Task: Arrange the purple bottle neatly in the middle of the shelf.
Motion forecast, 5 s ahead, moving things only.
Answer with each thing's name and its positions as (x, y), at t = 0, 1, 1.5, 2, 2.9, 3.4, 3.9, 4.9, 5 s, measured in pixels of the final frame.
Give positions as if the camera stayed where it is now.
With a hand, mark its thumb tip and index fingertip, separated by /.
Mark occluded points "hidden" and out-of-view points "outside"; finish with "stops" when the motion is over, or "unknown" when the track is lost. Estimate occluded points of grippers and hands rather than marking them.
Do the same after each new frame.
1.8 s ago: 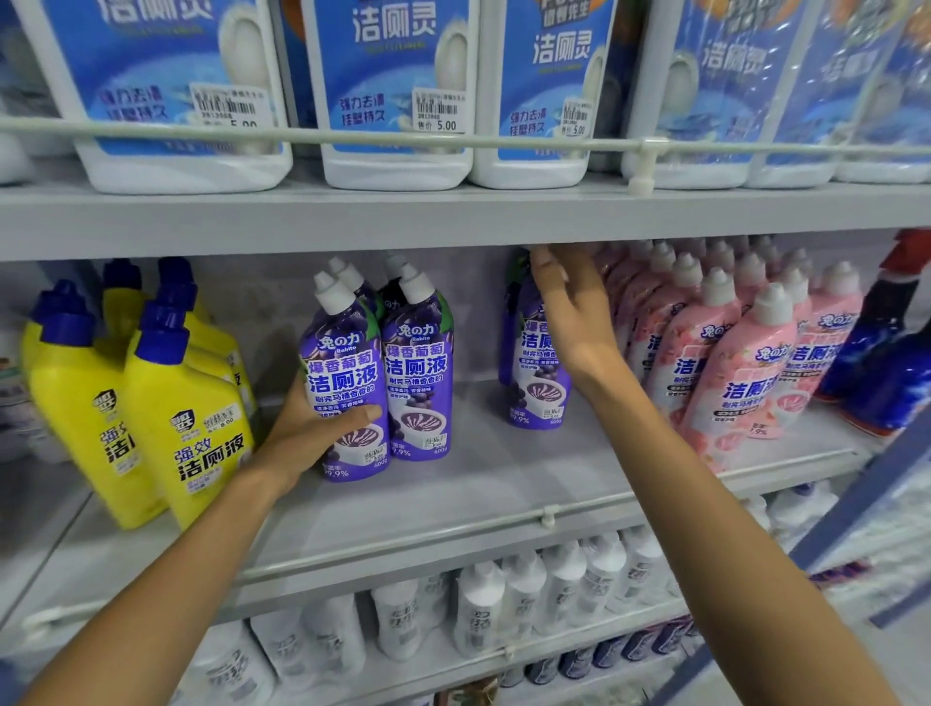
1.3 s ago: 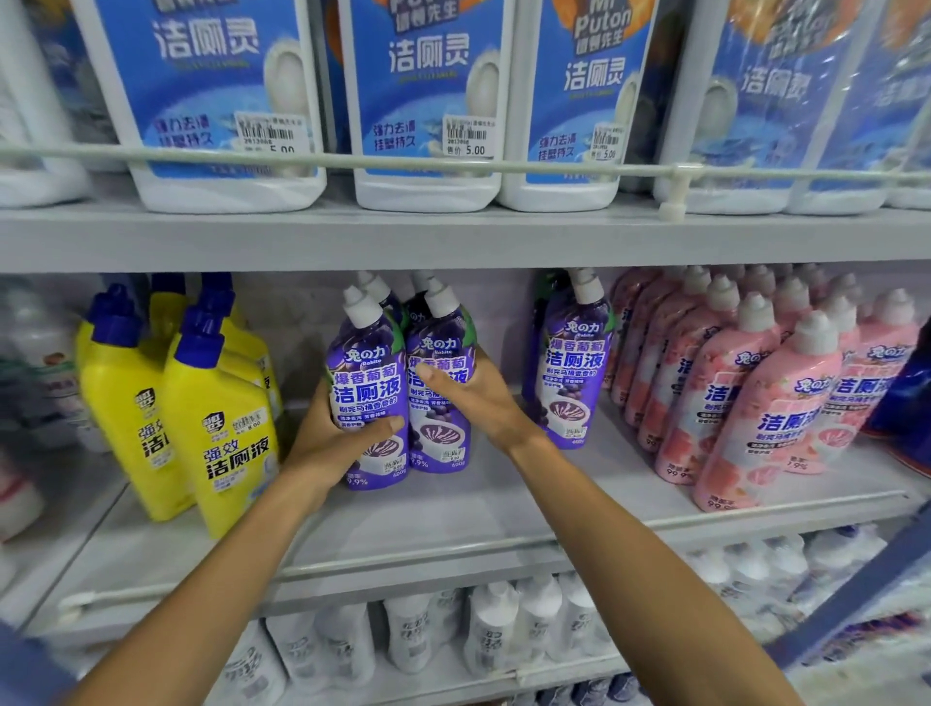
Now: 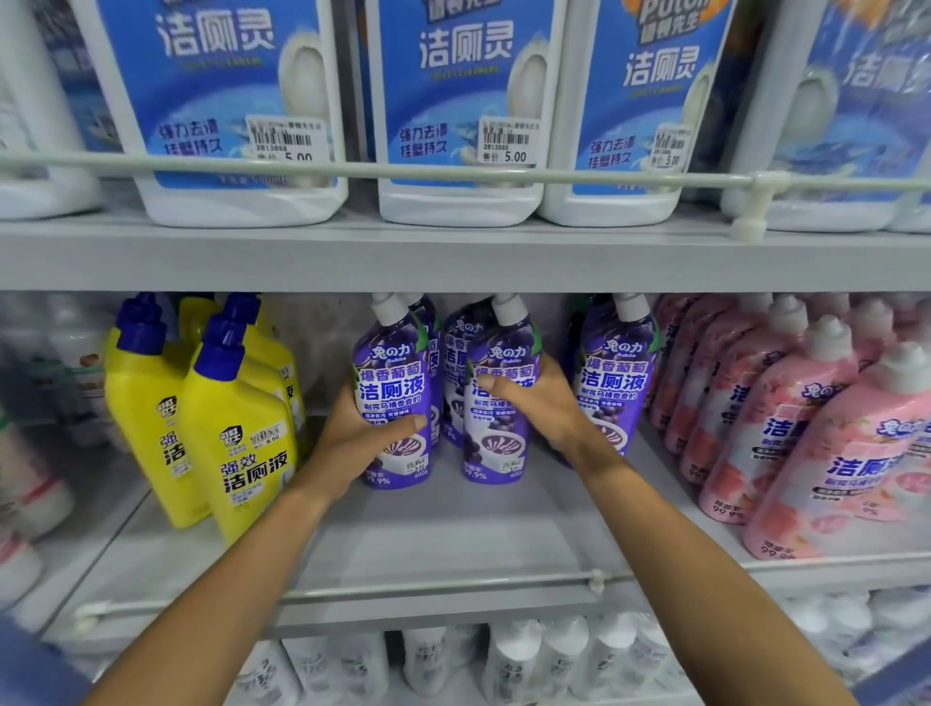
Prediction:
purple toilet cleaner bottle: (394, 399) (426, 392) (438, 389) (437, 384) (449, 378) (450, 374) (452, 373) (433, 324) (433, 324)
purple toilet cleaner bottle: (500, 397) (504, 393) (509, 386) (507, 384) (521, 373) (521, 372) (518, 374) (546, 354) (546, 354)
purple toilet cleaner bottle: (425, 328) (454, 318) hidden hidden hidden hidden hidden hidden hidden
purple toilet cleaner bottle: (461, 364) (492, 321) (487, 316) (489, 314) (498, 310) (497, 307) (498, 306) hidden hidden
left hand: (423, 422)/(398, 380) (454, 406)/(434, 368) (469, 400)/(434, 362) (463, 406)/(433, 373) (470, 400)/(446, 365) (476, 410)/(441, 372) (472, 408)/(450, 380) (621, 333)/(608, 327) (640, 355)/(611, 353)
right hand: (481, 383)/(488, 358) (478, 364)/(521, 330) (485, 371)/(525, 333) (485, 389)/(519, 359) (499, 371)/(531, 346) (501, 382)/(528, 363) (521, 378)/(528, 364) (699, 281)/(658, 292) (675, 276)/(644, 288)

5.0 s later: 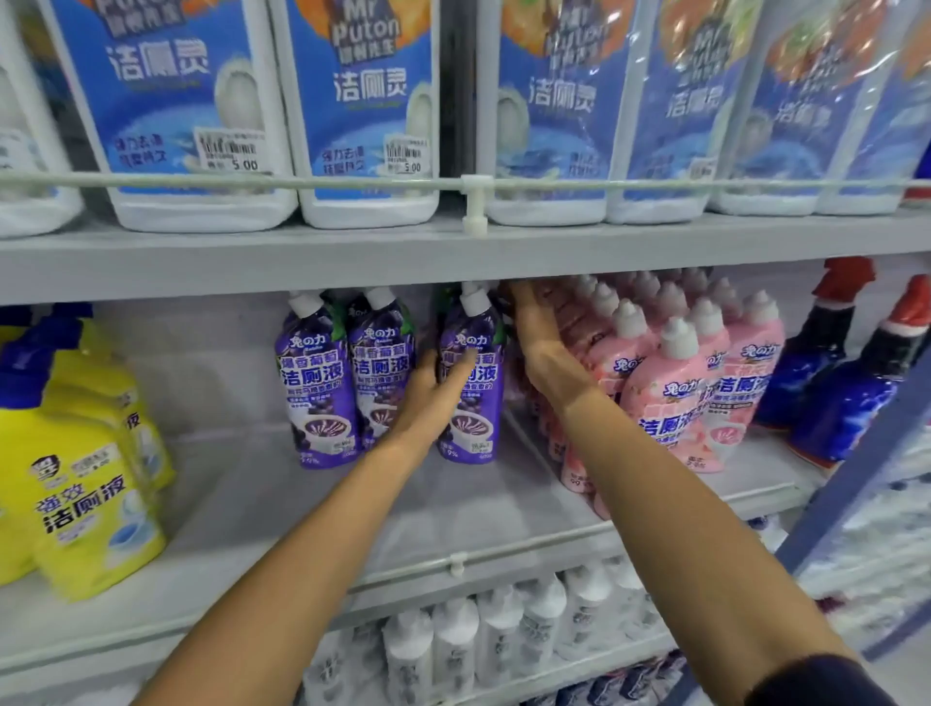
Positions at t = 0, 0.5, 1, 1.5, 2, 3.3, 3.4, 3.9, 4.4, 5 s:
purple toilet cleaner bottle: (471, 380) (464, 393) (337, 431) (313, 417) (313, 402) stops
purple toilet cleaner bottle: hidden (491, 346) (470, 398) (397, 404) (386, 391) (397, 331) stops
purple toilet cleaner bottle: hidden hidden (417, 337) (417, 337) (417, 337) (450, 380) (449, 387) (430, 413) (384, 426) (384, 420)
left hand: (478, 346)/(464, 348) (470, 404)/(454, 392) (347, 452)/(331, 425) (322, 445)/(293, 420) (323, 425)/(302, 413) (321, 431)/(303, 423) stops
right hand: (507, 272)/(487, 286) (489, 318)/(488, 334) (464, 370)/(468, 382) (394, 385)/(409, 386) (374, 386)/(418, 363) (456, 372)/(470, 347) (457, 386)/(471, 365) (446, 412)/(450, 397) (404, 429)/(406, 400) (389, 417)/(410, 369)

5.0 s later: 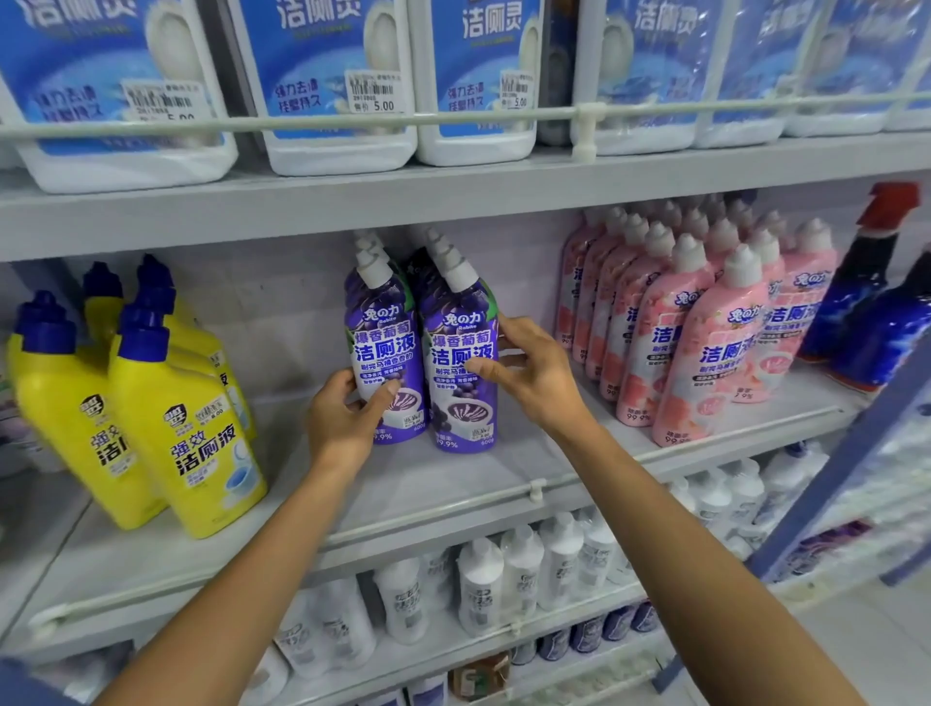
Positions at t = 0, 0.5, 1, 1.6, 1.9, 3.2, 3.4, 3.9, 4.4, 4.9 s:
purple toilet cleaner bottle: (356, 287) (356, 287) (356, 287) (356, 287) (356, 287) (356, 287) (356, 287) (356, 287) (399, 283) (354, 296)
purple toilet cleaner bottle: (435, 301) (435, 301) (435, 301) (435, 301) (435, 301) (435, 301) (435, 301) (435, 301) (467, 278) (431, 293)
left hand: (394, 382)/(375, 379) (378, 342)/(346, 322) (369, 306)/(347, 296) (341, 254)/(355, 264) (356, 282)/(367, 281) (369, 265)/(371, 274) (371, 262)/(376, 263) (373, 267)/(366, 287) (359, 285)/(389, 296) (321, 329)/(325, 328)
right hand: (467, 361)/(480, 317) (462, 316)/(479, 281) (481, 265)/(483, 262) (469, 244)/(465, 243) (459, 259)/(448, 256) (443, 240)/(431, 238) (441, 247)/(433, 246) (438, 241)/(433, 259) (472, 266)/(434, 285) (517, 305)/(500, 316)

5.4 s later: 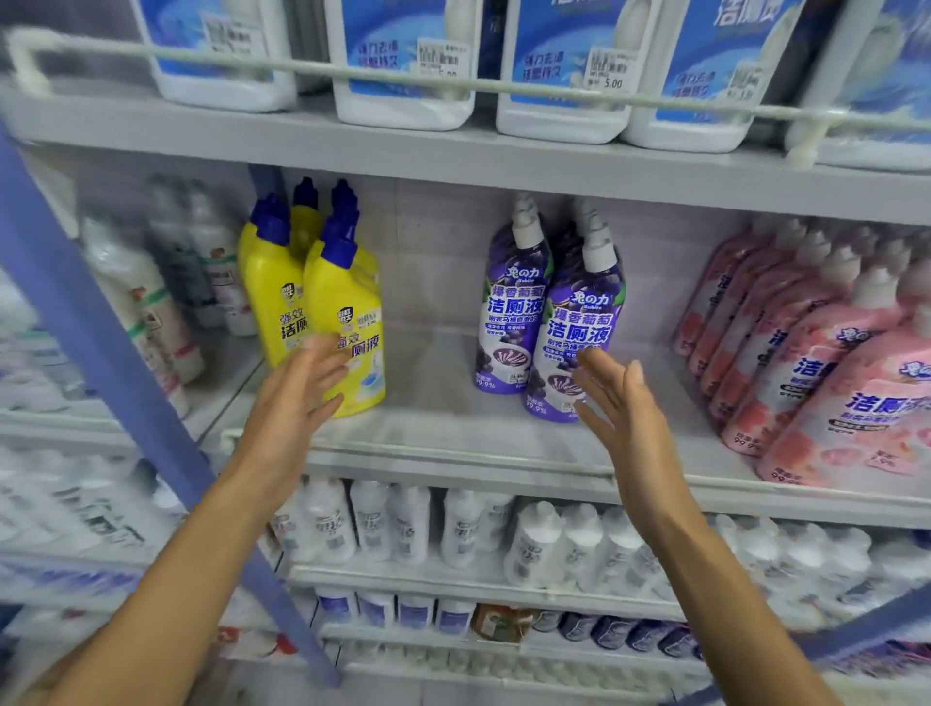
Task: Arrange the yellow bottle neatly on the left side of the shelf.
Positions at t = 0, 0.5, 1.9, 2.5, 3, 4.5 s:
yellow bottle with blue cap: (345, 329) (331, 334) (365, 328) (383, 348) stops
yellow bottle with blue cap: (279, 298) (274, 313) (302, 344) (312, 346) (300, 347) (304, 349)
yellow bottle with blue cap: (252, 247) (252, 247) (252, 247) (252, 247) (252, 247) (323, 276)
yellow bottle with blue cap: hidden (291, 260) (291, 260) (291, 260) (291, 260) (348, 265)
left hand: (318, 331)/(345, 336) (245, 296)/(263, 302) (283, 354)/(280, 335) (292, 351)/(292, 321) (295, 314)/(283, 277) (287, 260)/(296, 245)
right hand: (634, 369)/(583, 346) (347, 301)/(365, 284) (351, 319)/(382, 297) (373, 337)/(399, 318) (380, 299)/(379, 286) (389, 272)/(378, 255)

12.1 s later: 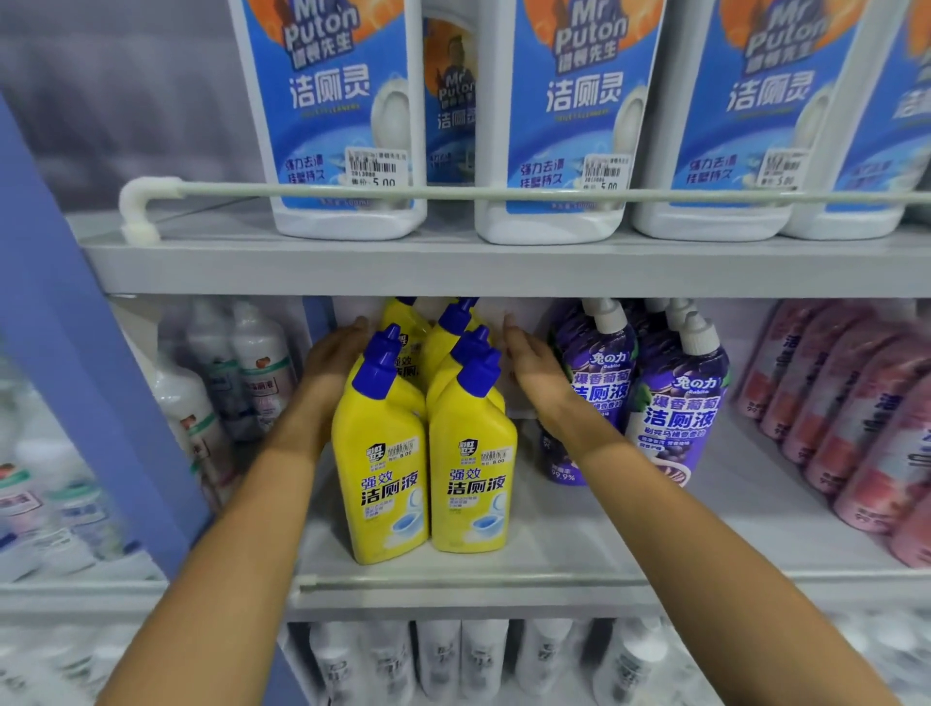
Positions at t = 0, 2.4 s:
yellow bottle with blue cap: (442, 346) (462, 334)
yellow bottle with blue cap: (404, 332) (400, 354)
left hand: (367, 319)/(375, 323) (350, 397)/(361, 407)
right hand: (509, 315)/(496, 330) (475, 371)/(487, 359)

